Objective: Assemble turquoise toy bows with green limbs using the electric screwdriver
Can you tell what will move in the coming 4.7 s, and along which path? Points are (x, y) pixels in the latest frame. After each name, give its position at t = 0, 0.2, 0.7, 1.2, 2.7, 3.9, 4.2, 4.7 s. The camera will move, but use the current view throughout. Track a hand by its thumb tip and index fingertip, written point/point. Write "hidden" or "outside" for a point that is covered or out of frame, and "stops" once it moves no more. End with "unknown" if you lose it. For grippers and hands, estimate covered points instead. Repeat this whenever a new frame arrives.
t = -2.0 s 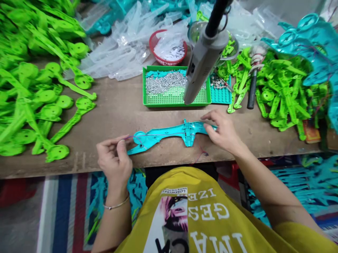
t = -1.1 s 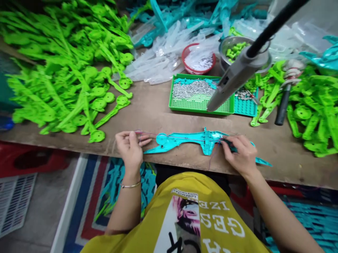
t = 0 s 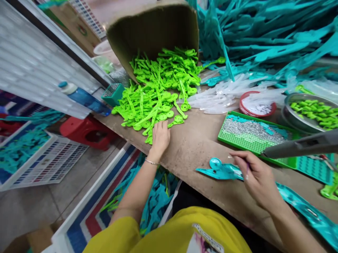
green limb half with channel: (170, 124) (171, 123) (198, 151) (207, 156) (208, 158) (205, 159) stops
left hand: (172, 131)/(173, 125) (167, 128)/(172, 122) (189, 149)/(203, 146) (201, 155)/(218, 161) (206, 159)/(219, 166) (209, 166)/(207, 170) (208, 168)/(207, 165) (202, 165)/(198, 155)
right hand: (234, 159)/(229, 156) (244, 161)/(238, 157) (241, 159)/(236, 157) (245, 166)/(239, 165) (243, 170)/(237, 168) (213, 167)/(211, 160) (212, 162)/(212, 165) (210, 162)/(209, 164)

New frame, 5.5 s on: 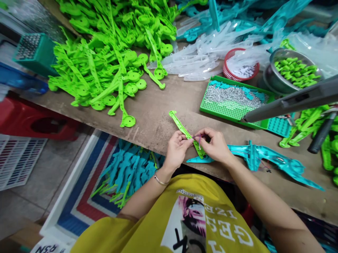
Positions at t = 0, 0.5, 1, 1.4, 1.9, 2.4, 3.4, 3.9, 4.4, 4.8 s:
left hand: (196, 139)/(188, 134) (195, 141)/(188, 132) (195, 144)/(188, 132) (193, 144)/(185, 131) (192, 139)/(184, 128) (192, 139)/(183, 131) (190, 137)/(183, 128) (190, 135)/(183, 128) stops
right hand: (197, 138)/(194, 138) (196, 140)/(191, 140) (193, 147)/(189, 138) (188, 137)/(178, 130) (188, 131)/(183, 132) (186, 135)/(180, 134) (179, 129)/(181, 131) (185, 131)/(184, 132) (186, 130)/(181, 130) (182, 128)/(177, 130)

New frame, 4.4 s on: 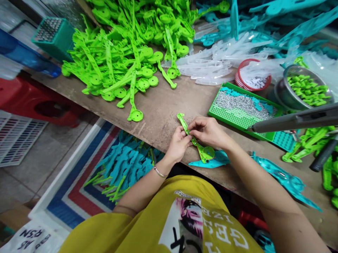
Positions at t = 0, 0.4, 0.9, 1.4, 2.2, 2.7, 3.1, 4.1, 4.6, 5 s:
left hand: (196, 135)/(189, 130) (194, 135)/(188, 129) (194, 135)/(188, 130) (193, 136)/(188, 130) (194, 135)/(188, 130) (194, 135)/(187, 131) (195, 134)/(187, 131) (203, 145)/(178, 118) (201, 145)/(196, 130) (202, 145)/(195, 130)
right hand: (193, 131)/(188, 131) (190, 129)/(185, 130) (190, 129)/(185, 126) (189, 128)/(184, 128) (190, 129)/(185, 128) (190, 134)/(182, 130) (201, 158)/(202, 149) (208, 151)/(208, 153) (207, 157)/(206, 158) (216, 155)/(213, 156)

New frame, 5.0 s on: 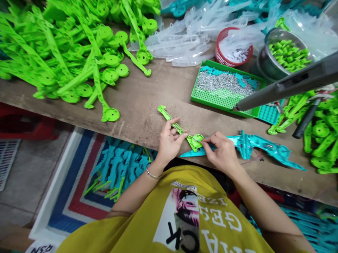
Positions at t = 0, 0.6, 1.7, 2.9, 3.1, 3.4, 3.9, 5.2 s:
green limb half with channel: (178, 129) (182, 127) stops
left hand: (188, 134)/(179, 120) (197, 149)/(200, 135) (206, 154)/(207, 139) (206, 153)/(210, 139) (205, 153)/(210, 139) (205, 152)/(209, 139) (206, 154)/(210, 140) (185, 52)/(186, 36)
right hand: (204, 142)/(202, 144) (202, 140)/(200, 142) (211, 142)/(207, 144) (218, 141)/(212, 142) (223, 140)/(216, 142) (232, 139)/(226, 139) (231, 141)/(225, 141) (235, 141)/(230, 141)

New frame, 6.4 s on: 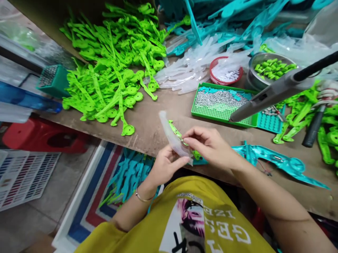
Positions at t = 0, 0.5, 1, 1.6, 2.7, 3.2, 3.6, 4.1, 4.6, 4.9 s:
translucent plastic blade: (174, 140) (178, 141) (177, 141) (180, 142) stops
green limb cover half: hidden hidden hidden hidden (147, 73) (147, 73) (145, 63) (173, 128) (177, 137) (179, 138)
left hand: (188, 156)/(185, 148) (193, 150)/(173, 133) (191, 150)/(167, 134) (193, 152)/(170, 134) (181, 141)/(173, 129) (159, 92)/(151, 85) (155, 75)/(146, 67) (185, 138)/(186, 135) (165, 122)/(166, 116) (170, 124)/(168, 117)
right hand: (189, 138)/(187, 141) (198, 141)/(196, 140) (194, 144)/(192, 140) (193, 146)/(190, 143) (192, 147)/(190, 147) (193, 147)/(191, 144) (193, 144)/(191, 143) (188, 142)/(181, 133) (187, 148)/(184, 143) (188, 148)/(185, 143)

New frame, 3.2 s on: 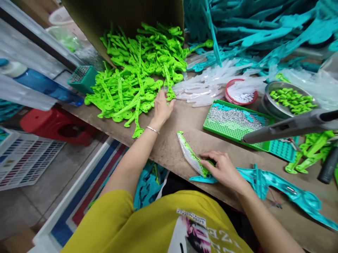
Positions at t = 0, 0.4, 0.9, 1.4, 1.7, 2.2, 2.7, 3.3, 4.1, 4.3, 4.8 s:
translucent plastic blade: (188, 155) (188, 155) (188, 155) (188, 155) (188, 155) (186, 153) (186, 153) (188, 153) (185, 150) (186, 150) (191, 144)
green limb cover half: (167, 81) (167, 74) (188, 139) (187, 148) (188, 148) (188, 148) (188, 149) (192, 152) (191, 152) (192, 151) (197, 144)
left hand: (175, 101)/(169, 93) (173, 85)/(166, 77) (197, 150)/(197, 147) (177, 130)/(178, 124) (181, 132)/(180, 125) (181, 133)/(180, 126) (181, 133)/(180, 127) (184, 134)/(181, 133) (201, 161)/(197, 157) (202, 160)/(197, 157) (217, 169)/(208, 159)
right hand: (201, 160)/(199, 157) (202, 157)/(199, 155) (199, 155)/(193, 145) (195, 160)/(192, 154) (196, 160)/(192, 155) (194, 155)/(192, 152) (186, 150)/(187, 137) (182, 149)/(186, 150) (198, 149)/(203, 156) (200, 150)/(206, 158) (204, 142)/(207, 150)

